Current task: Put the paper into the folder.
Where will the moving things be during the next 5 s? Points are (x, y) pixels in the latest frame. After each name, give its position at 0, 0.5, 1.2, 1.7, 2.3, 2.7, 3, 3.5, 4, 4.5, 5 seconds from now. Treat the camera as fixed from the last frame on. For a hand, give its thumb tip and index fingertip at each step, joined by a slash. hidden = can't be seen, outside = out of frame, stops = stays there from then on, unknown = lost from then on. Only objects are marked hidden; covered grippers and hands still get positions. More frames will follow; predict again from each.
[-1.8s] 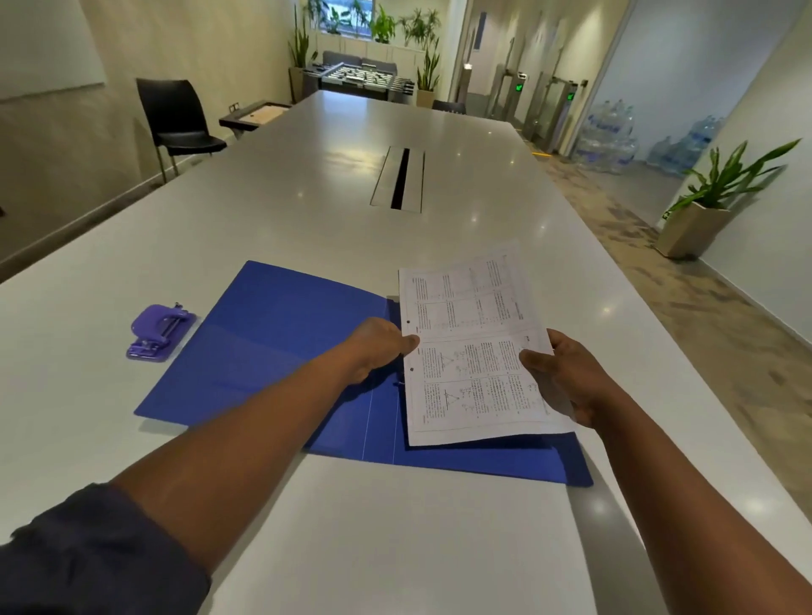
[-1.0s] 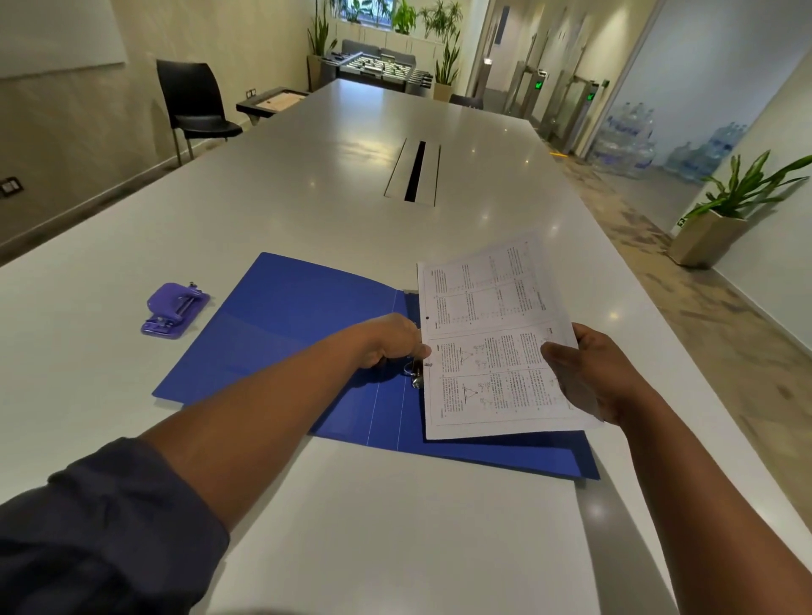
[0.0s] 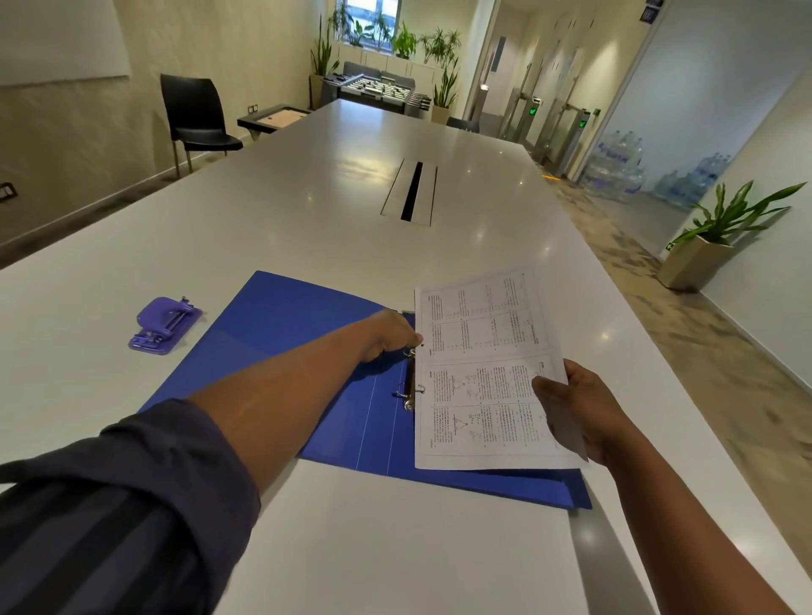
stack of printed paper sheets: (488, 375) (488, 373) (486, 389) (478, 398) stops
blue ring binder folder: (373, 387) (373, 387) (373, 387) (373, 387) (373, 387) (373, 387) (373, 387) (387, 377) (385, 344) (382, 330) (381, 336)
left hand: (418, 339)/(410, 341) (414, 341)/(412, 341) (384, 338)/(388, 349) (395, 375)/(394, 376) (406, 398)/(391, 405) (406, 396)/(396, 400) (407, 399)/(395, 406) (405, 385)/(400, 361) (413, 345)/(398, 329) (412, 333)/(401, 320) (434, 347)/(412, 305)
right hand: (536, 383)/(526, 368) (536, 375)/(526, 363) (528, 408)/(519, 393) (518, 420)/(533, 401) (427, 396)/(423, 418) (425, 405)/(422, 409) (423, 403)/(419, 413) (408, 409)/(422, 392) (415, 362)/(422, 354) (415, 345)/(421, 340) (460, 343)/(470, 347)

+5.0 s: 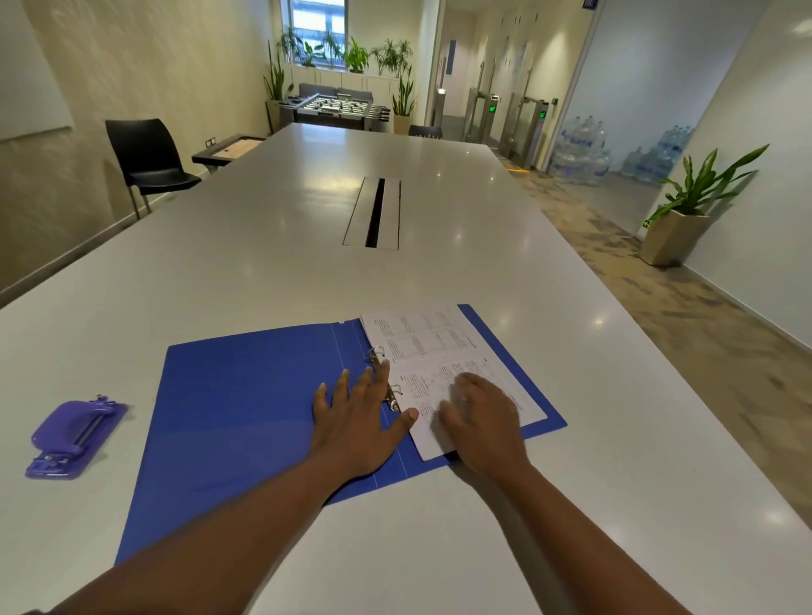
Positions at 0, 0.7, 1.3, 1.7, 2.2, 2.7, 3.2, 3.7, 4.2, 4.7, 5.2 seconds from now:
stack of printed paper sheets: (445, 374) (445, 374) (441, 376) (442, 377) (443, 374) (436, 367) (436, 368) (437, 367) (397, 392) stops
left hand: (412, 409)/(381, 357) (414, 423)/(416, 384) (415, 421)/(414, 384) (416, 420)/(414, 385) (425, 418)/(428, 391) (423, 352)/(429, 354) (425, 348)/(428, 354) (386, 359)/(391, 363) (283, 393)/(246, 361) (281, 423)/(262, 402) (416, 338)/(419, 354)
right hand: (443, 399)/(455, 399) (490, 416)/(531, 409) (524, 394)/(535, 402) (528, 393)/(534, 398) (476, 400)/(467, 374) (463, 409)/(448, 366) (461, 408)/(449, 371) (497, 376)/(512, 352) (525, 389)/(541, 373) (522, 391)/(524, 402) (458, 379)/(450, 360)

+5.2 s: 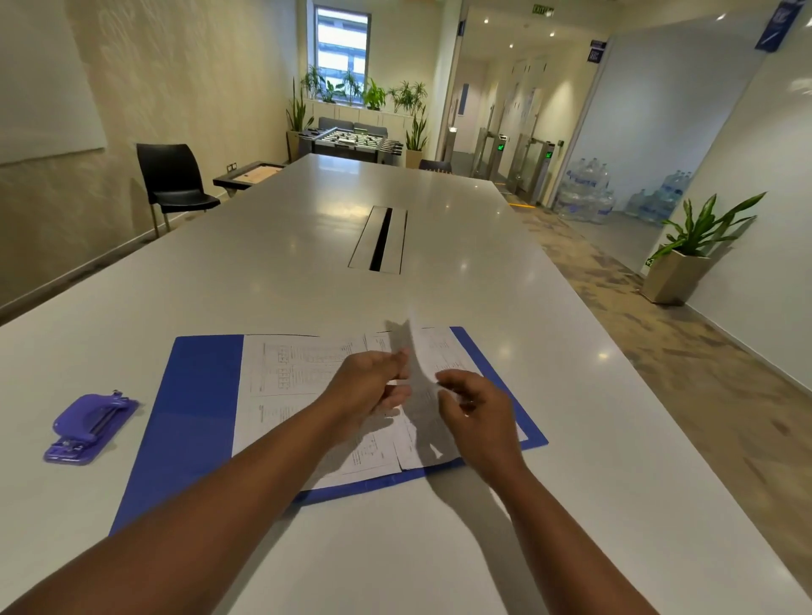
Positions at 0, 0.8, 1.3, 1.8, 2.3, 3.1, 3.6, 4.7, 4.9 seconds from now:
left hand: (407, 352)/(409, 367) (415, 360)/(419, 365) (356, 363)/(345, 350) (330, 359)/(349, 354) (375, 357)/(383, 363) (379, 368)/(380, 367) (323, 354)/(324, 360) (390, 341)/(389, 350) (398, 344)/(392, 355)
right hand: (443, 391)/(437, 374) (408, 383)/(417, 352) (482, 384)/(462, 379) (439, 363)/(426, 360) (383, 385)/(383, 376) (415, 379)/(401, 369) (504, 362)/(487, 356) (377, 375)/(382, 358) (394, 367)/(382, 368)

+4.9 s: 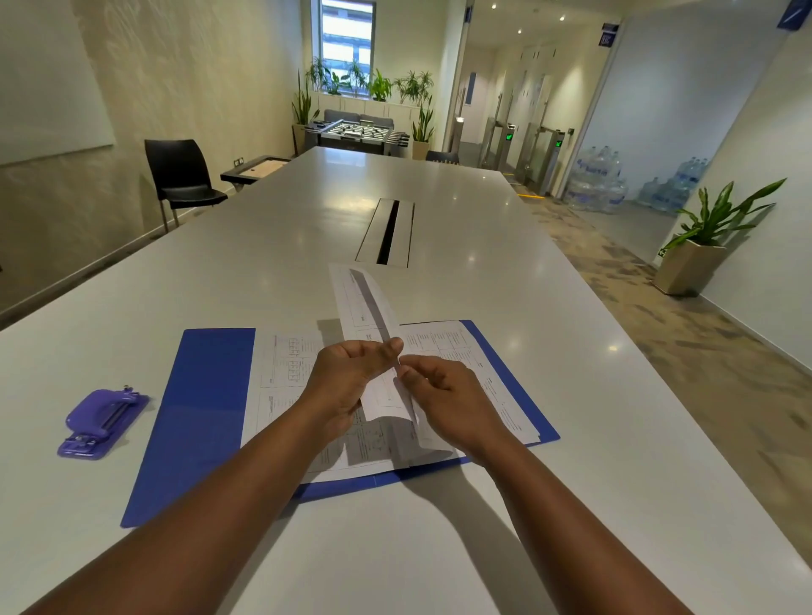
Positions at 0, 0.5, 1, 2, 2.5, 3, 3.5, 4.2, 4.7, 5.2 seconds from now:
stack of printed paper sheets: (384, 389) (385, 388) (388, 386) (388, 394) (375, 396) (343, 396) (369, 360) (436, 385) (439, 389) (449, 412)
blue ring binder folder: (346, 410) (346, 410) (346, 410) (346, 410) (346, 410) (346, 410) (346, 410) (346, 410) (346, 410) (365, 399)
left hand: (407, 339)/(401, 350) (406, 341)/(401, 351) (384, 351)/(386, 355) (289, 360)/(291, 380) (274, 385)/(279, 399) (275, 390)/(277, 399) (317, 322)/(332, 318) (389, 397)/(382, 359) (416, 411)/(406, 381) (407, 404)/(401, 392)
right hand: (403, 362)/(391, 363) (406, 365)/(392, 371) (429, 366)/(418, 369) (480, 439)/(514, 415) (463, 377)/(472, 358) (408, 408)/(413, 363) (411, 389)/(408, 353) (499, 370)/(496, 378) (525, 399)/(538, 391) (502, 401)/(523, 407)

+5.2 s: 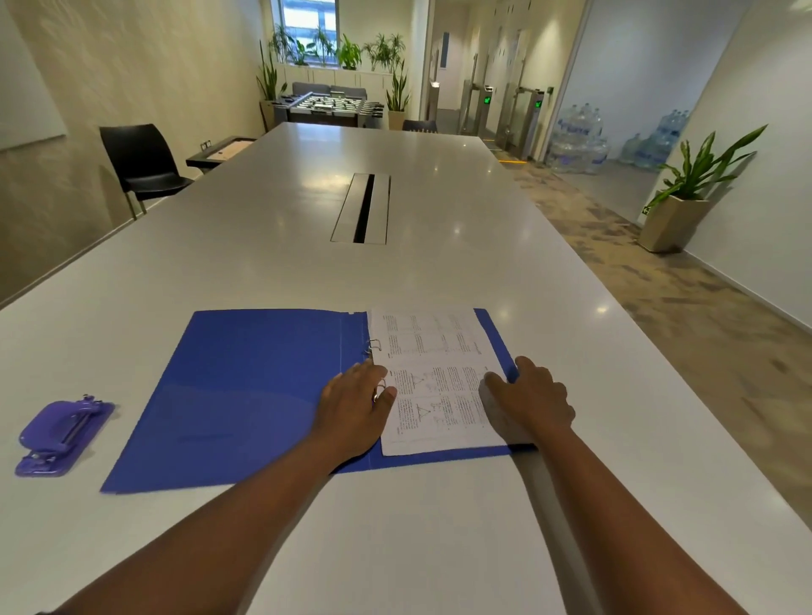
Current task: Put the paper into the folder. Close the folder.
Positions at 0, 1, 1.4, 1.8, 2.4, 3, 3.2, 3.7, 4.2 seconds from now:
blue ring binder folder: (337, 389) (320, 421) (314, 425) (316, 430) (388, 449) (456, 431) (436, 426) (357, 427) (361, 425)
left hand: (390, 387)/(383, 375) (350, 408)/(342, 400) (267, 400)/(238, 386) (171, 385)/(146, 372) (334, 269)/(349, 249) (408, 411)/(407, 395) (386, 401)/(354, 369) (319, 385)/(307, 379) (336, 377)/(305, 351)
right hand: (488, 376)/(510, 380) (487, 420)/(496, 415) (490, 420)/(497, 410) (488, 422)/(495, 415) (518, 382)/(520, 418) (499, 411)/(536, 423) (471, 430)/(503, 412) (404, 425)/(441, 412) (399, 402)/(451, 360)

